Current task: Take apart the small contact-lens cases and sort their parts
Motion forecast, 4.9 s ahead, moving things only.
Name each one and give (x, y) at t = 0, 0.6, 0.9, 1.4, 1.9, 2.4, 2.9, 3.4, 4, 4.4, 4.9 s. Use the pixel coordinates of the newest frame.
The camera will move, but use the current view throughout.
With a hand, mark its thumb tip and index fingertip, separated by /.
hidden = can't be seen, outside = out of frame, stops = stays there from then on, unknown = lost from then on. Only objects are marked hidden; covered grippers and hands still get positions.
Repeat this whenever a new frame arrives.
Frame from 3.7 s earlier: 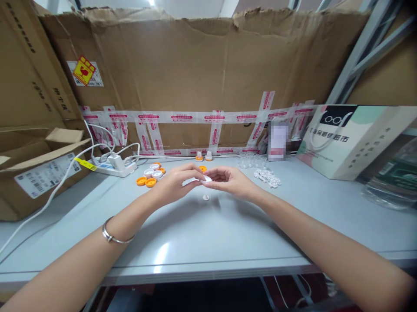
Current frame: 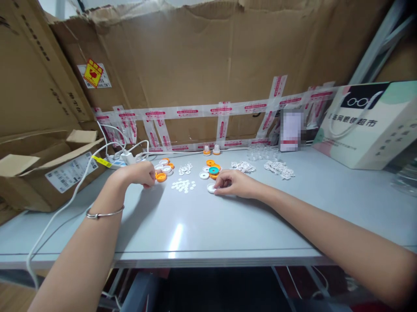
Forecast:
white plastic disc: (212, 189) (212, 187) (213, 184) (215, 164) (211, 167) stops
orange lens case cap: (207, 153) (207, 153) (207, 153) (207, 153) (207, 153) (207, 153) (207, 153) (208, 152) (215, 187) (217, 188) (214, 181)
clear lens case cup: (207, 148) (207, 148) (207, 148) (207, 148) (207, 148) (207, 148) (207, 148) (209, 159) (214, 180) (217, 181) (214, 174)
left hand: (150, 183)/(150, 187) (148, 188)/(149, 193) (158, 185)/(154, 189) (213, 193)/(221, 192) (182, 170)/(186, 173) (175, 172)/(178, 173) (200, 157)/(198, 150) (212, 151)/(207, 144) (218, 193)/(216, 171) (222, 195)/(220, 176) (218, 187)/(215, 172)
right hand: (216, 193)/(215, 190) (215, 194)/(215, 185) (217, 187)/(216, 178) (216, 167)/(213, 163) (216, 166)/(213, 163) (226, 159)/(222, 158) (227, 157)/(223, 156) (229, 158)/(224, 158) (221, 188)/(217, 175) (211, 192)/(217, 181) (208, 181)/(215, 174)

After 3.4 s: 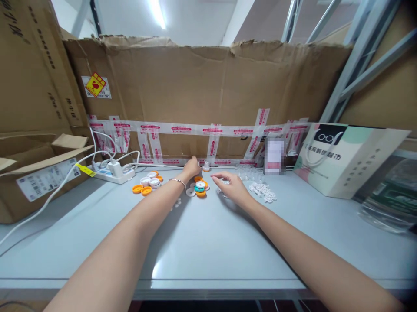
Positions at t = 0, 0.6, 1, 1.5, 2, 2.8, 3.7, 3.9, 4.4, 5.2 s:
orange lens case cap: (197, 168) (197, 208) (200, 209) (198, 200) stops
clear lens case cup: (196, 178) (198, 200) (201, 200) (199, 193) (199, 193) (198, 193) (230, 167) (230, 168) hidden hidden
left hand: (201, 168)/(197, 161) (201, 213)/(201, 190) (204, 216)/(205, 195) (202, 206)/(201, 190) (201, 206)/(200, 190) (201, 207)/(198, 193) (201, 210)/(199, 188) stops
right hand: (215, 178)/(210, 177) (203, 208)/(201, 194) (194, 211)/(201, 200) (192, 199)/(200, 193) (194, 198)/(196, 195) (194, 199)/(195, 195) (230, 171)/(227, 167) (231, 172)/(227, 168) (199, 205)/(197, 196) (197, 202)/(198, 199)

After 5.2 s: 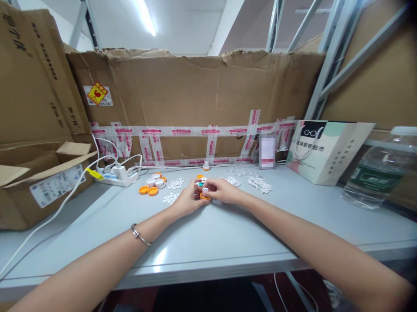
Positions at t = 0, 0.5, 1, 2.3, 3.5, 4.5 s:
white lens holder stem: (205, 190) (208, 171) (208, 169) (207, 173) (205, 177) (203, 177)
left hand: (209, 201)/(205, 183) (210, 202)/(206, 188) (207, 181)/(205, 163) (201, 179)/(211, 170) (202, 180)/(206, 178) (205, 183)/(204, 173)
right hand: (204, 196)/(205, 193) (207, 169)/(207, 170) (205, 174)/(210, 168) (211, 170)/(205, 176) (206, 180)/(209, 181) (225, 178)/(227, 180)

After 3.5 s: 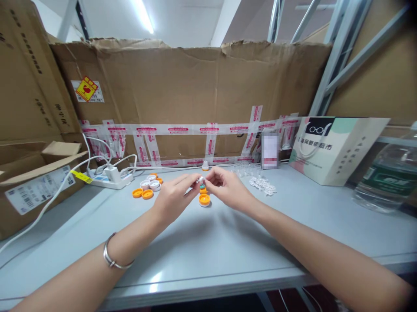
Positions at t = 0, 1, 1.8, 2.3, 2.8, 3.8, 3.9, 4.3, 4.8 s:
left hand: (197, 183)/(202, 181) (201, 186)/(200, 175) (201, 183)/(204, 176) (201, 185)/(207, 180) (200, 184)/(205, 179) (200, 186)/(200, 182) (201, 186)/(200, 182) (200, 185)/(202, 178) (207, 202)/(204, 190)
right hand: (202, 183)/(206, 184) (225, 179)/(227, 182) (205, 177)/(204, 182) (206, 176)/(209, 182) (204, 176)/(206, 178) (233, 186)/(232, 184) (233, 186)/(232, 183) (204, 181)/(204, 181) (251, 178)/(257, 180)

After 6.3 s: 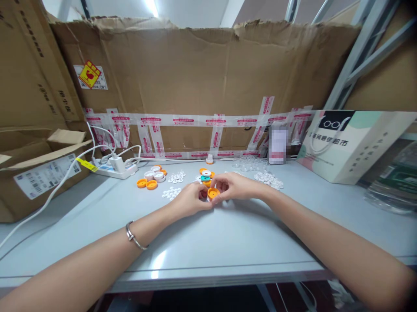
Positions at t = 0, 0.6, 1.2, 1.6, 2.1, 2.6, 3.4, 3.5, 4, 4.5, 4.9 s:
orange lens case cap: (213, 193) (207, 180) (208, 183) stops
left hand: (214, 204)/(211, 201) (207, 183)/(213, 179) (129, 181)/(132, 179) (153, 164)/(154, 164) (212, 203)/(211, 195) (212, 200)/(209, 201) (206, 197)/(202, 200) (200, 190)/(199, 192) (183, 197)/(185, 200) (204, 201)/(205, 191) (211, 203)/(208, 199)
right hand: (216, 202)/(213, 192) (210, 184)/(206, 172) (214, 189)/(213, 187) (218, 194)/(215, 194) (213, 199)/(211, 201) (214, 203)/(211, 199) (210, 207)/(209, 199) (209, 207)/(208, 198) (212, 207)/(209, 198) (213, 202)/(210, 195) (212, 201)/(211, 199)

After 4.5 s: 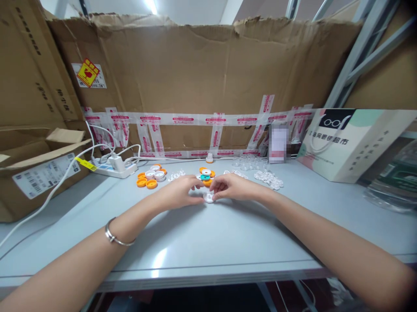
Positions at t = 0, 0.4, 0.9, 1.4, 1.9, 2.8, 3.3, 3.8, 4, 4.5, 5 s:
small white plastic gear: hidden hidden hidden hidden (207, 195) (202, 176) (184, 183) (182, 186) hidden hidden hidden
left hand: (204, 200)/(205, 190) (211, 202)/(208, 198) (212, 203)/(210, 201) (210, 204)/(210, 201) (208, 203)/(203, 199) (199, 177)/(200, 178) (182, 185)/(184, 187) (181, 183)/(186, 188) (172, 176)/(176, 180) (186, 181)/(188, 183) (205, 195)/(204, 198)
right hand: (213, 201)/(210, 194) (212, 201)/(211, 198) (214, 200)/(213, 199) (215, 202)/(214, 202) (213, 199)/(210, 199) (203, 178)/(202, 177) (209, 181)/(207, 181) (211, 202)/(208, 192) (212, 202)/(208, 191) (209, 202)/(205, 193) (209, 202)/(207, 195)

